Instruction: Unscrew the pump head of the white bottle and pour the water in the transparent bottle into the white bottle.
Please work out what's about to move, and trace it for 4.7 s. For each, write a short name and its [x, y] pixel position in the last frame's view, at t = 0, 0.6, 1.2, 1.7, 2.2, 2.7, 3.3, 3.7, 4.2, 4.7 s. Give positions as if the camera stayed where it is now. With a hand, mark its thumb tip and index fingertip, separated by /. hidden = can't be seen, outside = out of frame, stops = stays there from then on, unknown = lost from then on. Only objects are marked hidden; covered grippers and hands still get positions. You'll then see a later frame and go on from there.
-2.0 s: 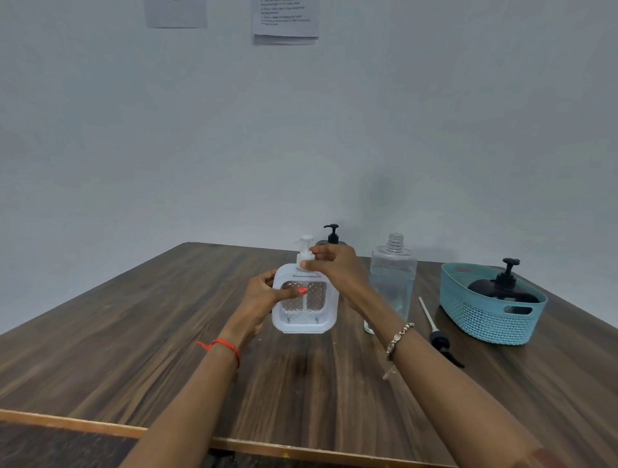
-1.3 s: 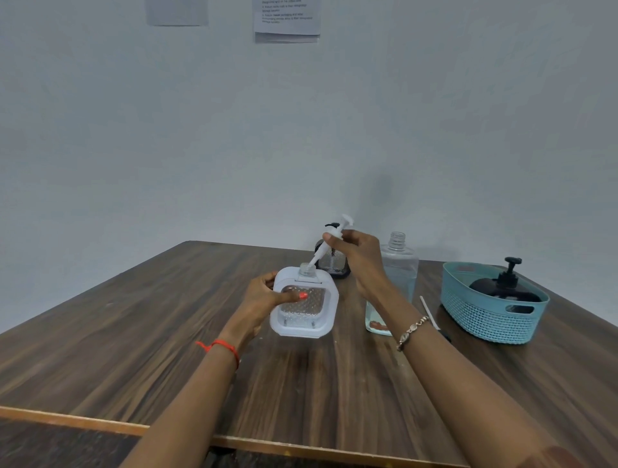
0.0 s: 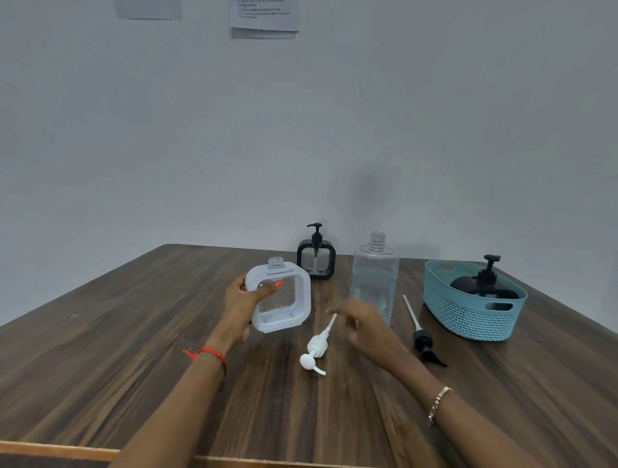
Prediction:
white square dispenser bottle: [279, 297] [295, 286] [299, 282] [298, 284] [298, 284] [299, 287] [297, 291] [296, 293] stops
tall transparent bottle: [374, 284] [371, 291] [374, 267] [378, 268] [379, 268] [381, 271] [377, 271] stops
left hand: [279, 285]/[267, 274] [293, 278]/[282, 266] [306, 277]/[285, 264] [305, 282]/[281, 268] [306, 284]/[283, 270] [307, 288]/[284, 275] [304, 290]/[281, 277] stops
right hand: [354, 324]/[328, 312] [358, 287]/[370, 266] [352, 273]/[362, 236] [364, 271]/[352, 233] [362, 270]/[348, 232] [360, 270]/[348, 236] [360, 272]/[344, 236] [359, 273]/[342, 237] stops

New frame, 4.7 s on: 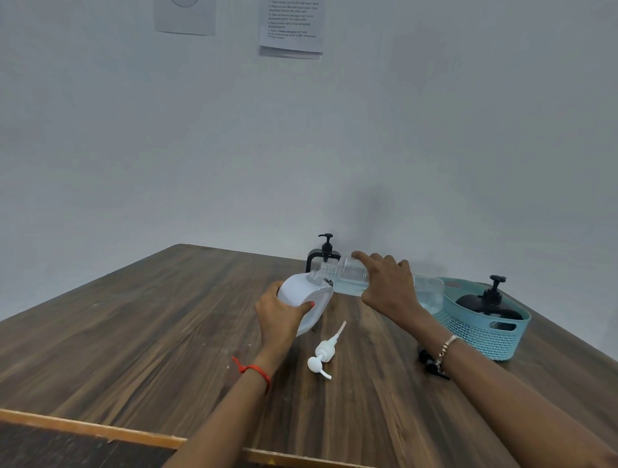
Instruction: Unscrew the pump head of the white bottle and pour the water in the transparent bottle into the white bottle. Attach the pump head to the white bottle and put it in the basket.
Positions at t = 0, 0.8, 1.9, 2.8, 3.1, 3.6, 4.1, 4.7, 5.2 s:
white square dispenser bottle: [307, 300] [304, 301] [303, 303] [302, 312] [303, 311] [300, 308] [301, 308] [322, 312] [328, 312]
white pump head: [325, 350] [325, 350] [325, 350] [325, 350] [325, 350] [323, 356] [365, 255] [356, 227] [342, 255]
tall transparent bottle: [385, 284] [383, 283] [383, 283] [378, 305] [382, 306] stops
left hand: [314, 298]/[291, 282] [312, 299]/[291, 283] [310, 302]/[288, 286] [305, 306]/[285, 289] [305, 305]/[290, 288] [304, 302]/[288, 287] [304, 302]/[287, 288] [321, 307]/[303, 288] [328, 307]/[312, 287]
right hand: [369, 284]/[353, 249] [366, 283]/[350, 249] [363, 283]/[348, 249] [367, 302]/[378, 283] [375, 306]/[384, 280] [337, 357]/[310, 345] [359, 260]/[361, 248] [352, 231]/[351, 218] [337, 260]/[339, 248]

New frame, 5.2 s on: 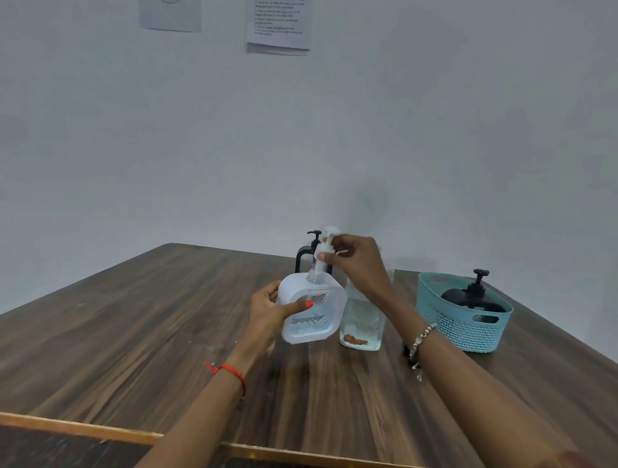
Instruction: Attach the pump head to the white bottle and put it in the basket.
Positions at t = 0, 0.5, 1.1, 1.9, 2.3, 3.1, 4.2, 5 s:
white square dispenser bottle: [312, 308] [312, 308] [313, 309] [316, 310] [314, 313] [309, 320] [434, 289] [468, 249]
white pump head: [324, 251] [316, 268] [316, 269] [320, 269] [319, 270] [317, 277] [444, 243] [475, 223]
left hand: [311, 303]/[296, 283] [312, 301]/[298, 283] [312, 301]/[301, 283] [312, 303]/[304, 282] [310, 307]/[303, 285] [310, 313]/[299, 293] [434, 282]/[425, 255] [462, 246]/[453, 229]
right hand: [319, 256]/[321, 244] [322, 262]/[324, 264] [333, 273]/[327, 258] [314, 277]/[313, 266] [309, 277]/[309, 267] [302, 280]/[310, 288] [451, 284]/[459, 249] [482, 246]/[489, 224]

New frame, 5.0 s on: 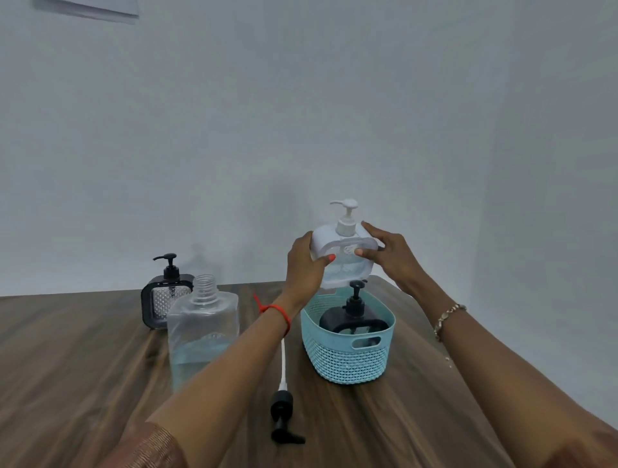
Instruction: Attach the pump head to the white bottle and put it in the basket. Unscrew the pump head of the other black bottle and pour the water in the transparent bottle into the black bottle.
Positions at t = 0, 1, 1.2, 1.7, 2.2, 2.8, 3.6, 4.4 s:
white square dispenser bottle: [344, 257] [333, 302] [332, 302] [323, 310] stops
white pump head: [347, 225] [341, 293] stops
black square dispenser bottle: [168, 301] [168, 301] [168, 301] [168, 301] [168, 301] [168, 301] [158, 306] [53, 391]
black pump head: [171, 272] [171, 272] [171, 272] [171, 272] [171, 272] [171, 272] [164, 274] [51, 329]
left hand: [334, 255]/[323, 235] [334, 300]/[321, 314] [334, 298]/[324, 316] [308, 221]/[301, 225] [80, 271]/[90, 295] [130, 320]/[120, 319] [142, 307]/[139, 293] [36, 380]/[37, 357]
right hand: [355, 251]/[362, 223] [368, 302]/[358, 314] [370, 303]/[356, 312] [337, 227]/[328, 209] [80, 270]/[86, 248] [156, 319]/[192, 300] [158, 314]/[189, 298] [9, 335]/[68, 329]

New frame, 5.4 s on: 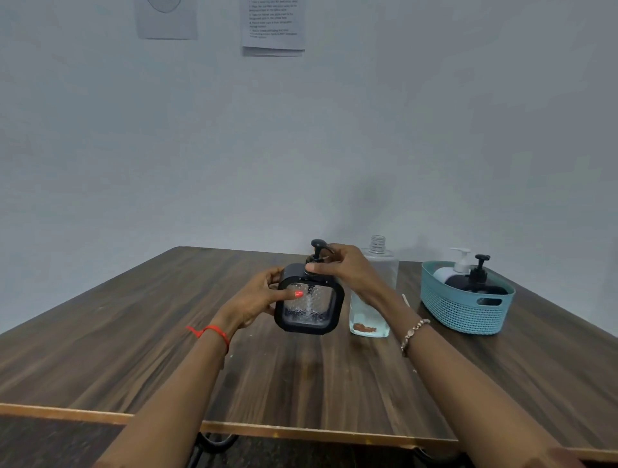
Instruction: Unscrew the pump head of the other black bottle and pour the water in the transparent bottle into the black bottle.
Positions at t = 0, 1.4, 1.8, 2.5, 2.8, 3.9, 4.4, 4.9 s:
tall transparent bottle: [374, 290] [374, 290] [374, 290] [373, 291] [372, 293] [383, 257] stops
black square dispenser bottle: [309, 301] [280, 298] [283, 289] [305, 285] [313, 280] stops
black pump head: [315, 262] [332, 248] [321, 341] [360, 337] stops
left hand: [301, 294]/[302, 274] [278, 287]/[270, 280] [284, 278]/[269, 274] [307, 277]/[291, 270] [315, 275]/[298, 264] stops
right hand: [307, 269]/[310, 260] [324, 259]/[329, 240] [327, 337]/[309, 328] [364, 278]/[398, 254] [357, 286]/[373, 268] [369, 262]/[359, 224] stops

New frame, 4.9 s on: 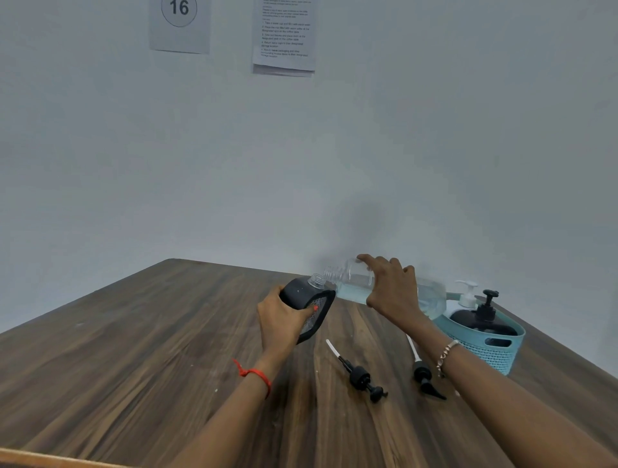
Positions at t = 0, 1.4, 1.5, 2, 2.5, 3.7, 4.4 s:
black square dispenser bottle: [309, 309] [313, 316] [312, 316] [313, 319] [314, 322] stops
left hand: [317, 306]/[295, 291] [319, 313]/[298, 297] [320, 313]/[298, 297] [321, 315]/[300, 298] [322, 317]/[302, 300] stops
right hand: [375, 292]/[359, 253] [382, 290]/[361, 255] [382, 291]/[361, 256] [384, 290]/[363, 255] [386, 290]/[362, 255] [381, 289]/[359, 256] [372, 306]/[363, 262]

